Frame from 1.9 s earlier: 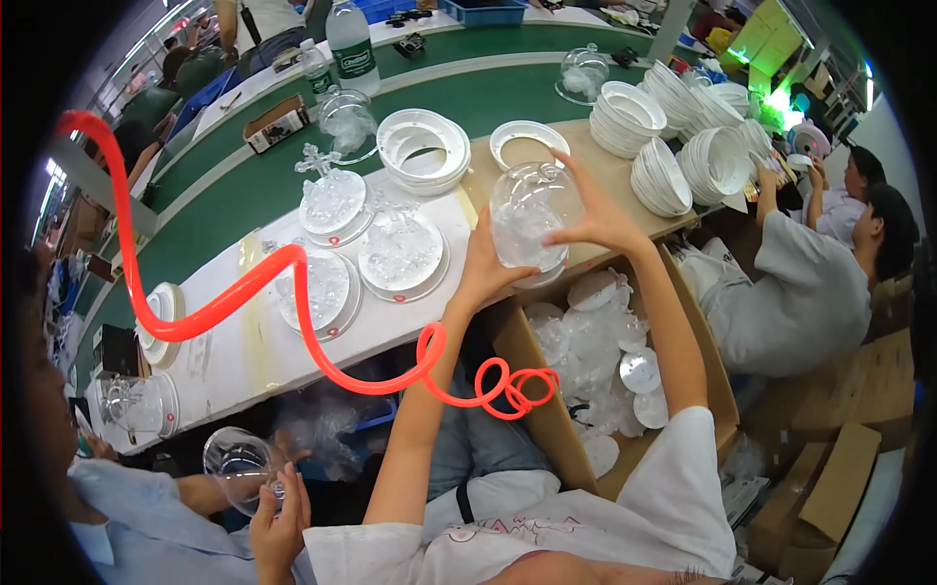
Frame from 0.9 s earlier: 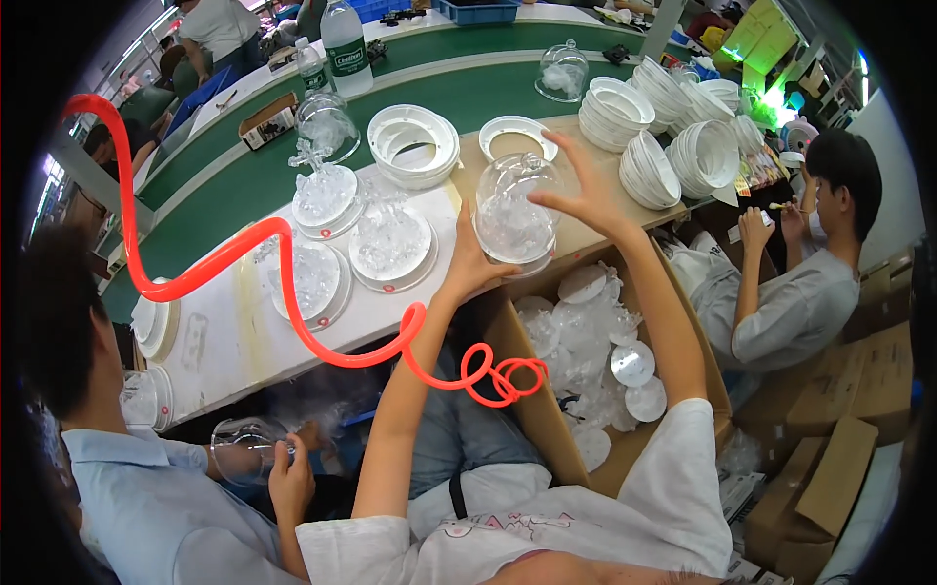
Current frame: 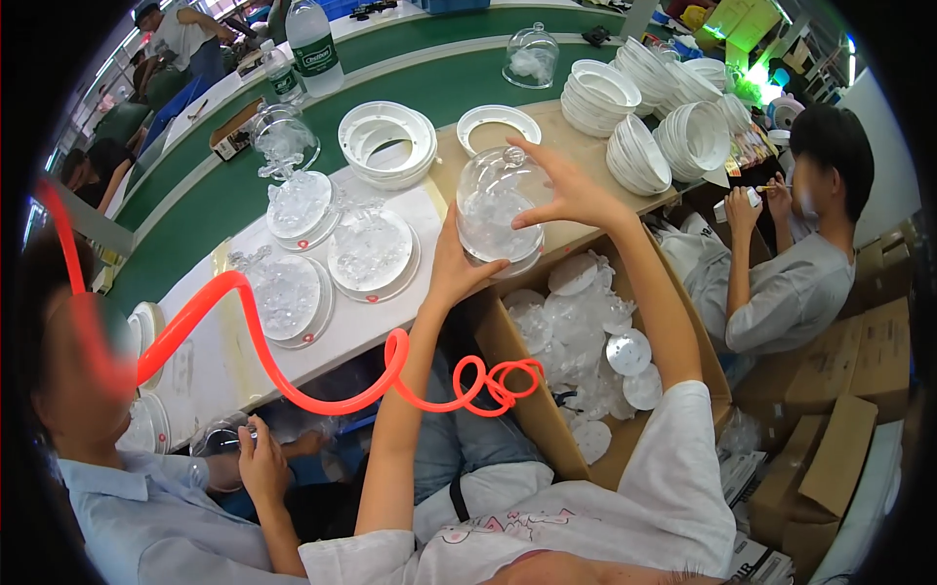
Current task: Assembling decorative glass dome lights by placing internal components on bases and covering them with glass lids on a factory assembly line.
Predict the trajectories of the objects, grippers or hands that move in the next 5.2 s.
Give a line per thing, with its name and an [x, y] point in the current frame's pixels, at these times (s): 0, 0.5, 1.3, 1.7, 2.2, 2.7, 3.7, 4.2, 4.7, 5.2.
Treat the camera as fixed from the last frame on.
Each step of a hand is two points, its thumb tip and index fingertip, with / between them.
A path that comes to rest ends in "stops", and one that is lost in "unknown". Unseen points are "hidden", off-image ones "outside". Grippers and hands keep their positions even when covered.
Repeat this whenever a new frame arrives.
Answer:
clear glass dome lid: [502, 197] [499, 198] [509, 202] [506, 200] [506, 203] [511, 211] [510, 209] [528, 198] [526, 206] [511, 210]
left hand: [507, 265]/[455, 199] [508, 264]/[457, 202] [467, 243]/[462, 213] [465, 234]/[463, 223] [467, 230]/[467, 222] [476, 243]/[467, 226] [478, 239]/[466, 216] [474, 235]/[460, 212] [475, 251]/[471, 223] [460, 245]/[464, 221]
right hand: [519, 226]/[513, 139] [491, 162]/[497, 136] [520, 171]/[505, 149] [512, 155]/[513, 139] [506, 156]/[508, 151] [512, 154]/[509, 151] [519, 146]/[516, 144] [553, 145]/[538, 140] [557, 170]/[539, 156] [523, 165]/[510, 157]

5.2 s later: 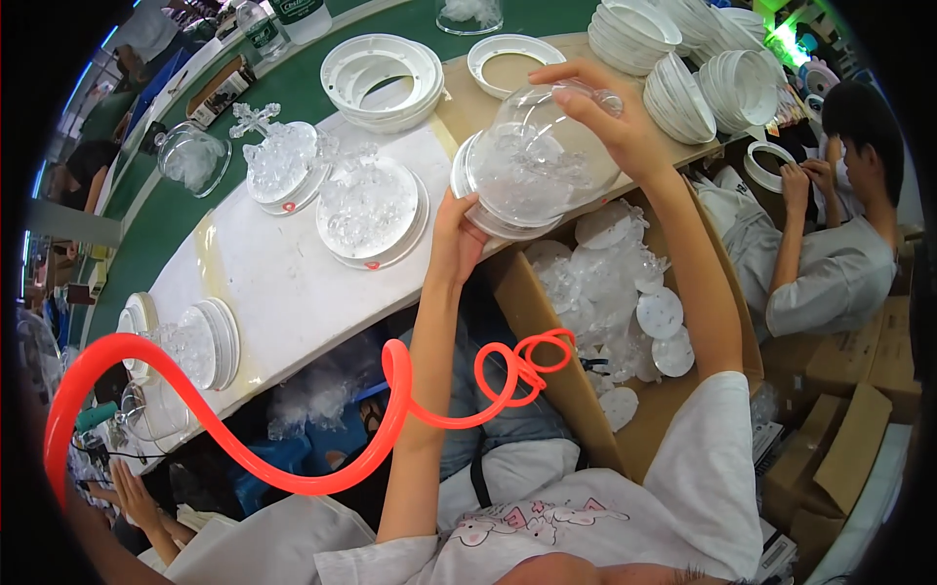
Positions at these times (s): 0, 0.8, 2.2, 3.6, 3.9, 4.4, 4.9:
clear glass dome lid: [545, 152] [544, 208] [466, 211] [228, 309] [229, 315] [221, 321] [243, 302]
white round base with crystal ornament: [508, 184] [487, 172] [457, 249] [257, 324] [258, 329] [255, 331] [267, 306]
left hand: [477, 195]/[480, 165] [455, 199]/[468, 174] [398, 246]/[416, 222] [322, 323]/[236, 314] [318, 319]/[232, 314] [298, 302]/[202, 316] [319, 310]/[225, 331]
right hand: [561, 96]/[542, 86] [578, 229]/[564, 187] [564, 174]/[508, 177] [253, 328]/[186, 279] [253, 325]/[192, 276] [256, 321]/[194, 274] [334, 311]/[283, 238]

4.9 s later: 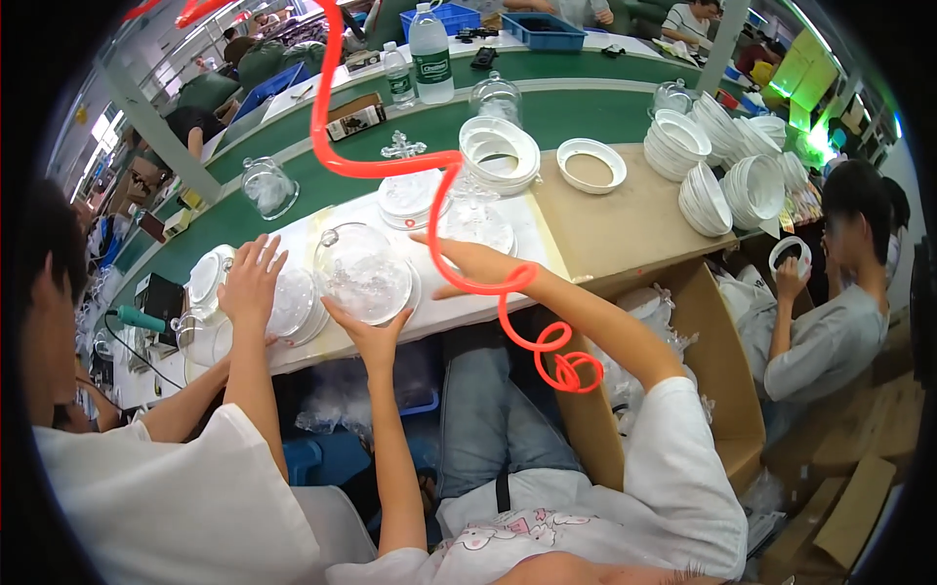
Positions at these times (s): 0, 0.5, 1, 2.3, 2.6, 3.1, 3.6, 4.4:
clear glass dome lid: [360, 272] [363, 265] [347, 248] [347, 237] stops
white round base with crystal ornament: [375, 285] [377, 279] [362, 267] [361, 256] stops
left hand: [410, 308]/[323, 296] [404, 307]/[323, 288] [380, 298]/[327, 292] [401, 361]/[383, 341] [407, 358]/[389, 337] [406, 352]/[386, 342] [356, 349]/[346, 336] [396, 347]/[379, 338]
right hand: [438, 298]/[415, 236] [595, 343]/[591, 314] [630, 381]/[627, 373] [608, 369]/[605, 364] [618, 331]/[616, 325] [522, 238]/[518, 229] [543, 244]/[539, 234] [564, 235]/[563, 233]

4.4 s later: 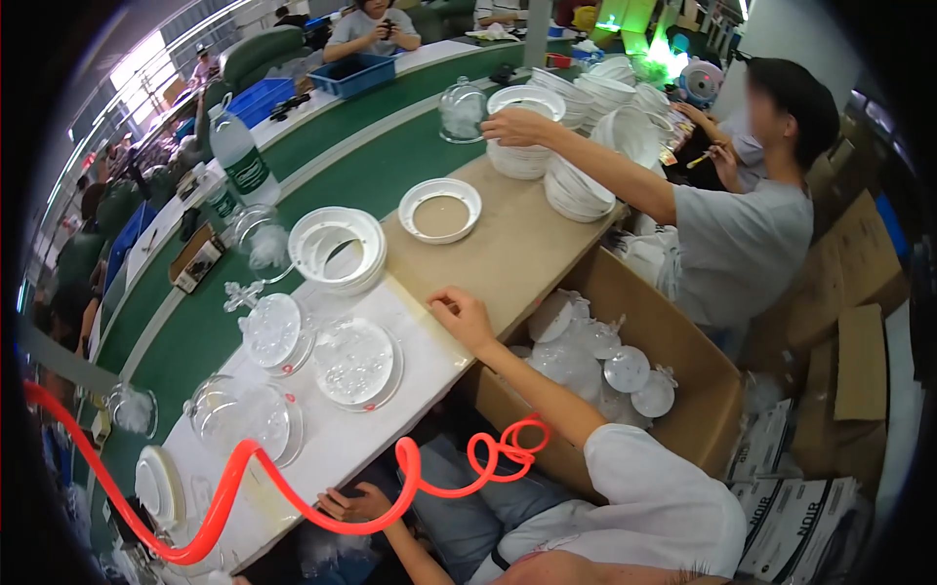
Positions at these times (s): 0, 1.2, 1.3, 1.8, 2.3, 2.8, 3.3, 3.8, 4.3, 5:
crumpled clear plastic wrap: [569, 373] [569, 373] [569, 373] [569, 373] [569, 373] [624, 384] [636, 349] [896, 335] [821, 456] hidden
blue air blow gun on red coiled hose: hidden hidden hidden [560, 438] [560, 438] [560, 438] [560, 438] [560, 438] [551, 437] [572, 365]
left hand: [340, 481]/[319, 482] [344, 497]/[321, 499] [339, 500]/[316, 505] [352, 494]/[317, 499] [413, 476]/[409, 466] [422, 477]/[420, 468] [428, 473]/[426, 466] [403, 456]/[402, 447] [449, 459]/[450, 451] [534, 425]/[516, 398]
right hand: [434, 303]/[432, 300] [431, 255]/[436, 244] [452, 269]/[451, 252] [590, 441]/[589, 435] [583, 408]/[592, 389] [624, 407]/[626, 403] [644, 379]/[626, 369] [712, 438]/[705, 424] [556, 444]/[558, 411] [587, 338]/[575, 326]

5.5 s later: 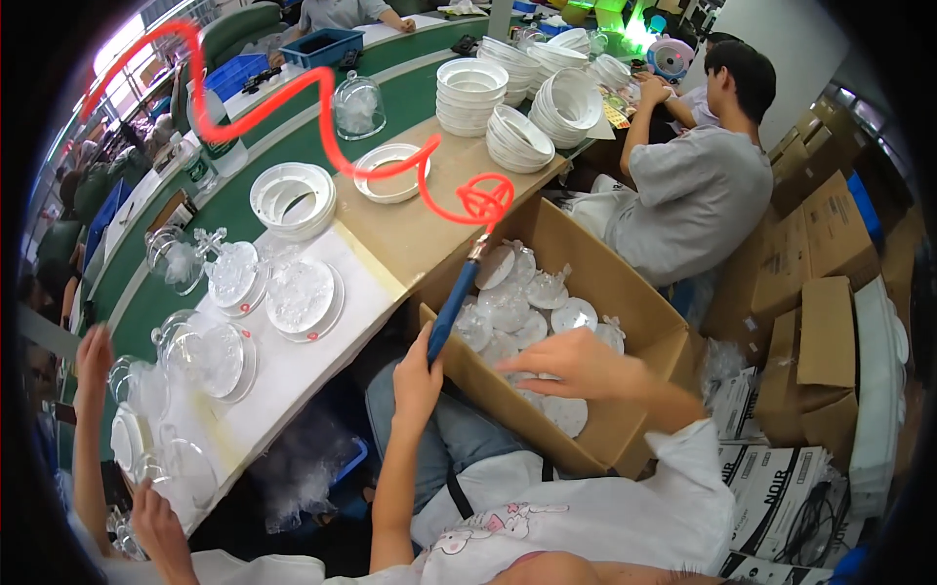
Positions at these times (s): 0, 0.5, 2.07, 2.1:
blue air blow gun on red coiled hose: [449, 312] [506, 398] [550, 364] [550, 363]
left hand: [440, 354]/[428, 320] [473, 394]/[488, 375] [447, 323]/[443, 325] [453, 323]/[448, 323]
right hand: [528, 387]/[505, 368] [510, 366]/[489, 335] [539, 393]/[533, 384] [539, 393]/[534, 383]

